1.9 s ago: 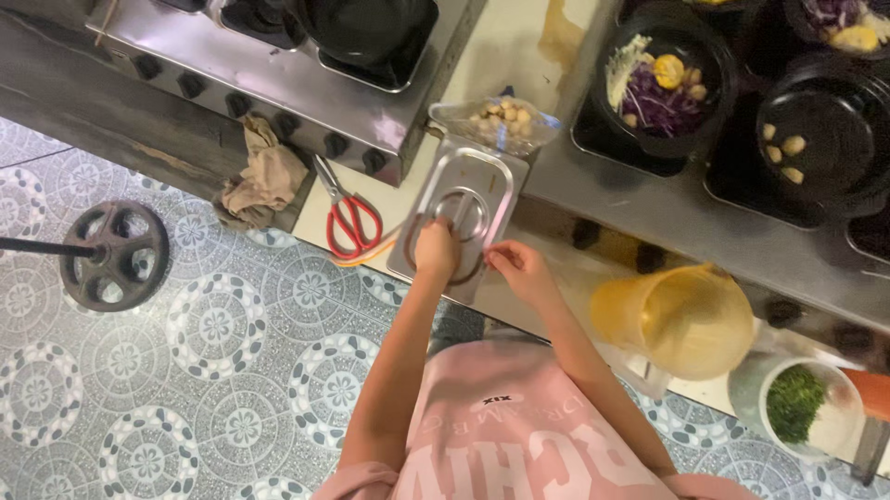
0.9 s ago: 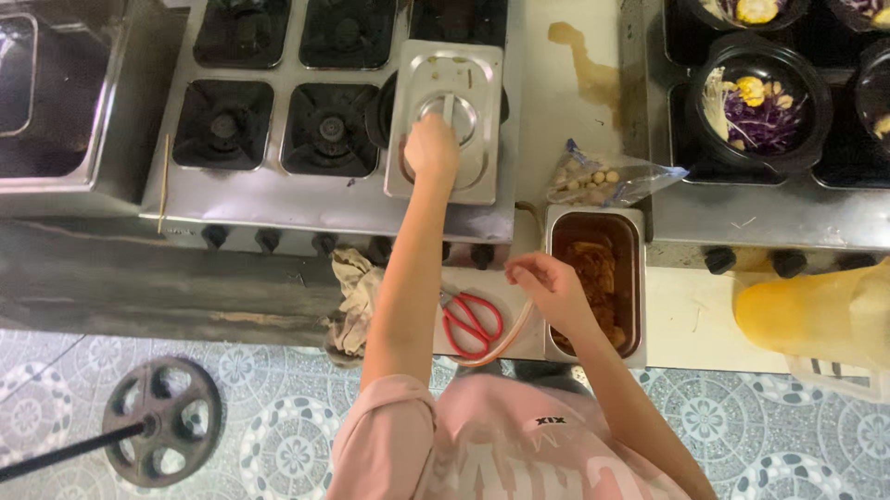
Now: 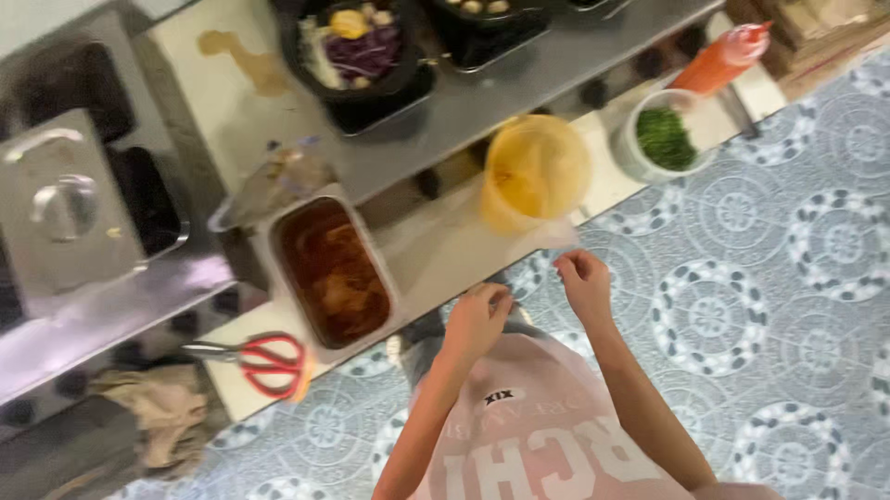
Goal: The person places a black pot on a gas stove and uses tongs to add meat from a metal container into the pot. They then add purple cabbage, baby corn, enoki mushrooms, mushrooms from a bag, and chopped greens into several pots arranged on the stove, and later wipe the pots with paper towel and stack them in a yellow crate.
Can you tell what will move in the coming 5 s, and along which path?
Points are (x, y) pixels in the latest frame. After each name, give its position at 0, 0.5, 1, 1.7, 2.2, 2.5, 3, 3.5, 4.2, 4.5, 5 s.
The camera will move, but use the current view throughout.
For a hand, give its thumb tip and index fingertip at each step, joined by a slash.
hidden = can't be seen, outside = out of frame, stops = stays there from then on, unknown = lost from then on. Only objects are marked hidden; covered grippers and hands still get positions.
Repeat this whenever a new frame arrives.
metal tongs: hidden hidden outside outside outside outside (707, 112) (488, 246) (358, 229) (365, 237) (371, 269)
left hand: (509, 300)/(505, 291) (616, 296)/(595, 276) (695, 262)/(681, 242) (881, 126)/(854, 114) (879, 121)/(851, 112) (869, 90)/(848, 80) (762, 164)/(735, 147) (539, 339)/(525, 331) (344, 346)/(339, 340) (316, 330)/(317, 322) (305, 326)/(308, 317)
right hand: (561, 255)/(557, 260) (617, 220)/(616, 214) (781, 168)/(782, 165) outside/(856, 0) outside/(884, 18) outside/(880, 58) (743, 205)/(719, 187) (550, 268)/(529, 255) (374, 218)/(375, 216) (390, 228)/(384, 226) (418, 259)/(414, 254)

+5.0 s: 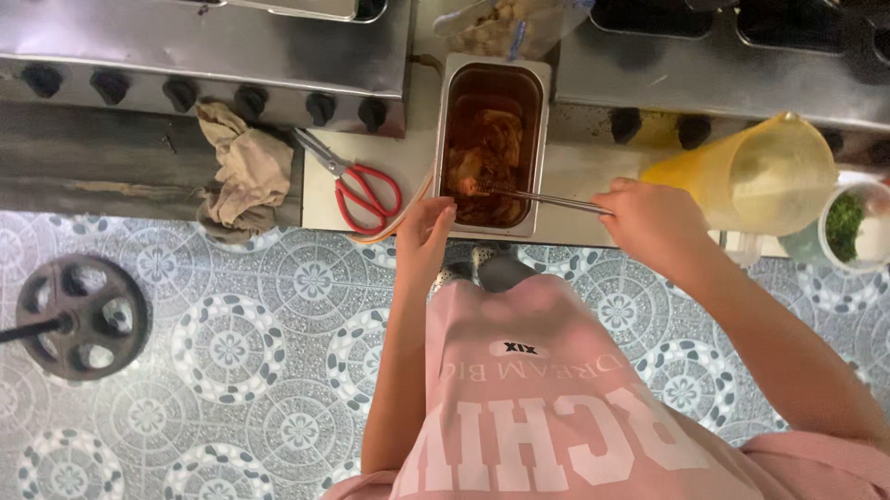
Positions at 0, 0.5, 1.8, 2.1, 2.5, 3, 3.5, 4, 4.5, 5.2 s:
metal tongs: (559, 201) (580, 207) outside (807, 21) (598, 111) (563, 156) (578, 142) (613, 113) outside outside
chunk of red marinated meat: (469, 183) (486, 144) outside stops
strip of red marinated meat: hidden hidden hidden hidden hidden hidden (490, 181) (515, 130) outside outside
left hand: (448, 211)/(448, 202) (482, 225)/(483, 217) (770, 123)/(757, 95) (636, 142)/(619, 124) (487, 204)/(464, 195) (484, 205)/(463, 193) (497, 200)/(475, 189) (549, 175)/(536, 167) (793, 143)/(794, 116) outside
right hand: (607, 220)/(601, 212) (619, 256)/(616, 236) outside (874, 72)/(871, 34) (633, 114)/(631, 111) (590, 147)/(586, 143) (627, 137)/(597, 130) (664, 115)/(645, 105) outside outside

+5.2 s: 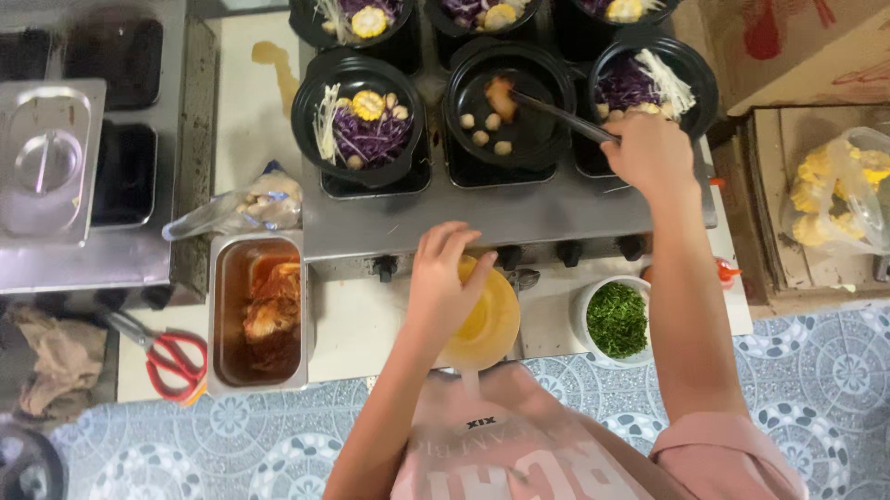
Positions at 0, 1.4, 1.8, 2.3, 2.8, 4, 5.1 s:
metal tongs: (573, 121) (296, 309) (293, 313) (296, 318) (259, 305) (293, 274) (286, 319)
left hand: (490, 257)/(475, 236) (205, 392)/(201, 387) (208, 378)/(200, 375) (219, 373)/(210, 369) (209, 379)/(200, 377) (216, 385)/(206, 381) (219, 388)/(210, 384)
right hand: (604, 146)/(606, 129) (316, 305)/(318, 303) (315, 314)/(315, 312) (313, 330)/(314, 325) (271, 302)/(279, 299) (321, 282)/(313, 270) (311, 314)/(304, 309)

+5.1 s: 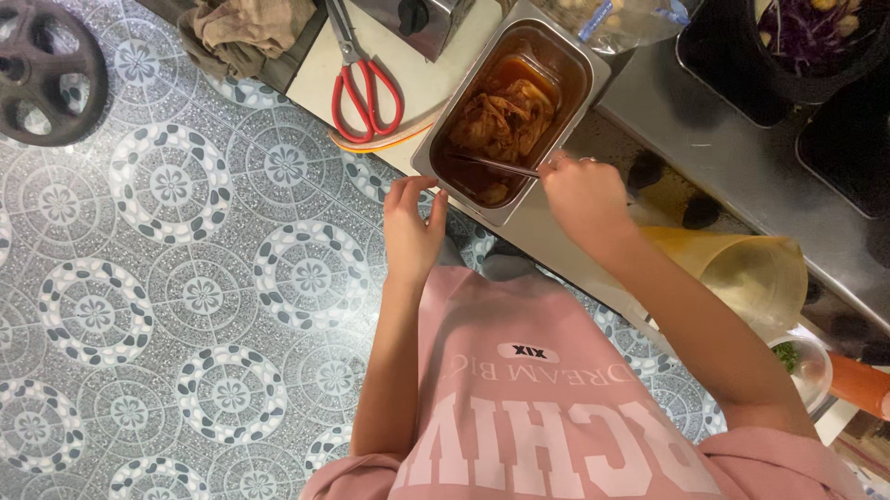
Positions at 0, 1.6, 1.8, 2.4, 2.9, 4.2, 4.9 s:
stainless steel container lid: hidden outside outside outside outside (493, 130) (486, 132)
metal tongs: (528, 172) hidden (618, 171) (552, 119) (571, 143) (533, 129) (505, 124)
left hand: (441, 193)/(434, 183) (461, 134)/(456, 120) (465, 90)/(460, 74) outside outside (494, 139)/(480, 137) (480, 175)/(477, 158)
right hand: (561, 189)/(554, 176) (621, 213)/(635, 229) (592, 172)/(591, 192) (562, 175)/(546, 178) (563, 190)/(545, 190) (531, 193)/(541, 179) (493, 186)/(525, 164)

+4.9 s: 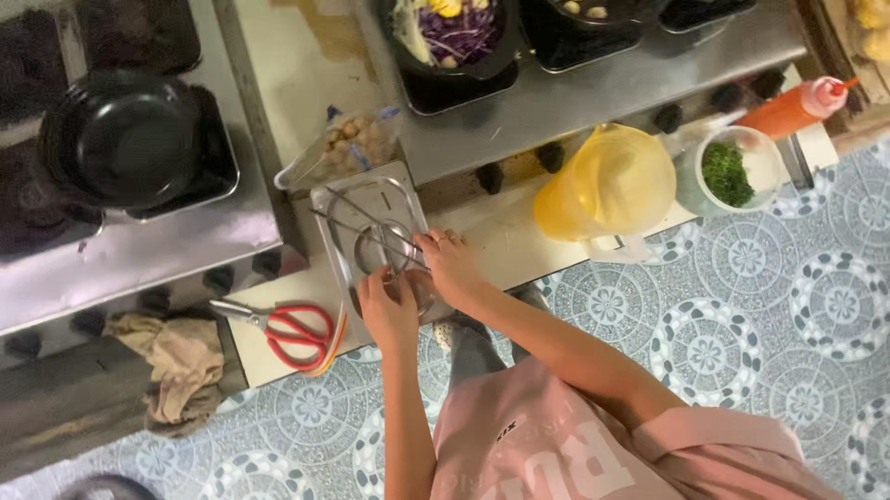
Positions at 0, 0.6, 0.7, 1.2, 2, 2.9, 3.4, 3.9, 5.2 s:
left hand: (401, 275)/(388, 268) (572, 301)/(584, 300) (623, 313)/(632, 315) (726, 318)/(723, 314) (754, 198)/(752, 198) outside outside outside (690, 60)/(666, 53)
right hand: (417, 270)/(418, 237) (614, 315)/(616, 305) (659, 322)/(658, 311) (806, 311)/(763, 306) (783, 169)/(777, 154) outside outside outside outside

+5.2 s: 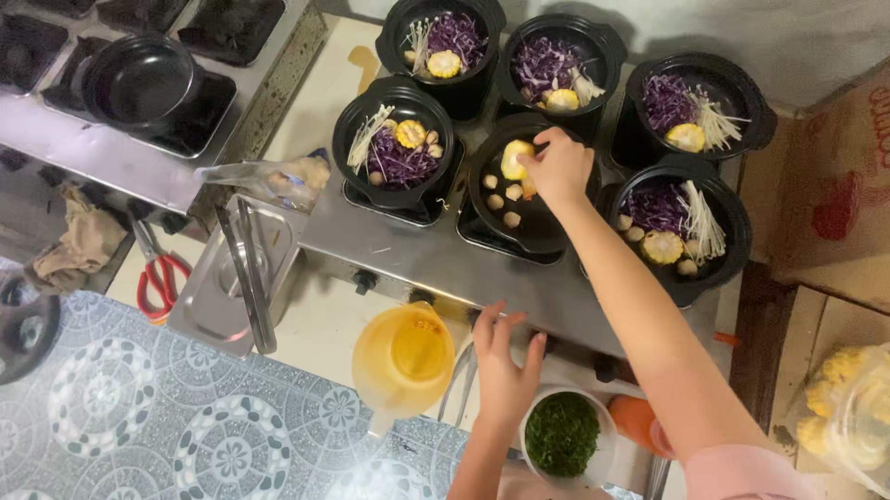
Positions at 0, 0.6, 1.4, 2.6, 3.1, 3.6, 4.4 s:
slice of corn on the cob: (517, 160) (538, 190) hidden hidden hidden hidden hidden
left hand: (540, 336)/(522, 315) (625, 408)/(612, 375) outside outside outside outside outside
right hand: (521, 159)/(534, 150) (673, 341)/(655, 338) outside outside outside outside outside

